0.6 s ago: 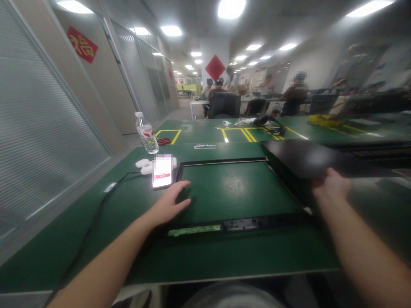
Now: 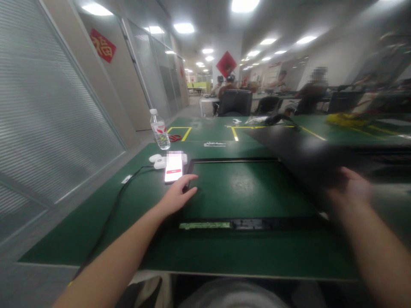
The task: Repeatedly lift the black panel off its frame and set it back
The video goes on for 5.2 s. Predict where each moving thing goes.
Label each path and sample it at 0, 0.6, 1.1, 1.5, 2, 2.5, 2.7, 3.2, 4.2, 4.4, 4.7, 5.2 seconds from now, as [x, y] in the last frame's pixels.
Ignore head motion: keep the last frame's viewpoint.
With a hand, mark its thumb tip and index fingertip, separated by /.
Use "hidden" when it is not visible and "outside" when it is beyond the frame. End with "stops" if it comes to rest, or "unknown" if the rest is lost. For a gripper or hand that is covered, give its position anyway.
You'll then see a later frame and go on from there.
black flat display panel: [305, 163] [254, 177] [235, 172] [229, 173] [235, 178] [236, 181] [236, 181] [237, 181] [238, 183] stops
left hand: [198, 188]/[199, 178] [189, 180]/[194, 172] [179, 175]/[182, 160] [180, 175]/[176, 166] [189, 185]/[180, 172] [193, 188]/[184, 173] [193, 188]/[184, 174] [194, 188]/[184, 176] [195, 190]/[186, 177] [195, 191]/[186, 178] stops
right hand: [338, 170]/[339, 166] [313, 174]/[312, 171] [301, 170]/[289, 171] [303, 170]/[296, 165] [306, 168]/[299, 168] [306, 171]/[300, 170] [306, 172]/[301, 171] [306, 173]/[300, 171] [304, 173]/[300, 173] [303, 171]/[300, 173] [302, 172]/[300, 174] [300, 175]/[299, 176]

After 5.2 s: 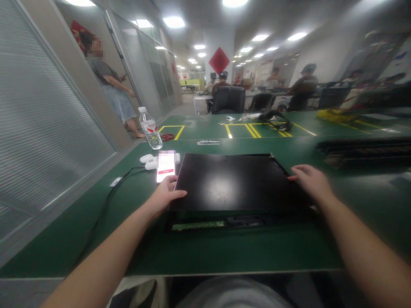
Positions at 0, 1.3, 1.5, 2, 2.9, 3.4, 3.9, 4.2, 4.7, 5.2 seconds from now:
left hand: [190, 193]/[180, 179] [188, 191]/[181, 179] [188, 191]/[181, 178] [187, 191]/[181, 178] [183, 183]/[185, 173] [186, 182]/[187, 173] [187, 183]/[186, 172] [186, 182]/[185, 172] [187, 184]/[183, 175] [187, 187]/[184, 177]

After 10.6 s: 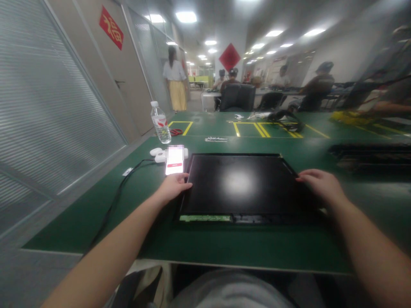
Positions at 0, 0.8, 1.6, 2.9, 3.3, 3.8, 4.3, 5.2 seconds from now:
left hand: [194, 185]/[190, 177] [193, 185]/[191, 177] [193, 185]/[191, 177] [193, 184]/[190, 177] [193, 184]/[191, 177] [193, 184]/[191, 176] [195, 185]/[193, 176] [199, 212]/[209, 199]
right hand: [301, 177]/[299, 177] [302, 177]/[299, 176] [300, 177]/[298, 177] [301, 176]/[299, 177] [301, 177]/[299, 177] [300, 177]/[298, 177] [300, 177]/[299, 177] [289, 182]/[285, 175]

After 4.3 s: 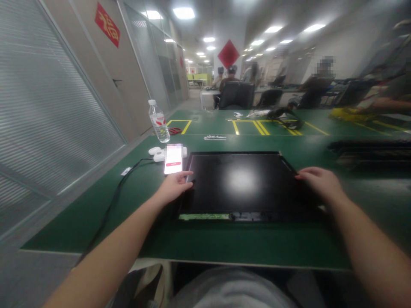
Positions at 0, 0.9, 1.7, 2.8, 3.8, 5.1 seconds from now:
left hand: [194, 183]/[193, 174] [198, 211]/[209, 197] [195, 208]/[207, 200] [184, 182]/[181, 188] [192, 175]/[185, 171] [201, 188]/[195, 172]
right hand: [299, 174]/[298, 175] [288, 180]/[284, 172] [288, 181]/[283, 175] [299, 179]/[297, 175] stops

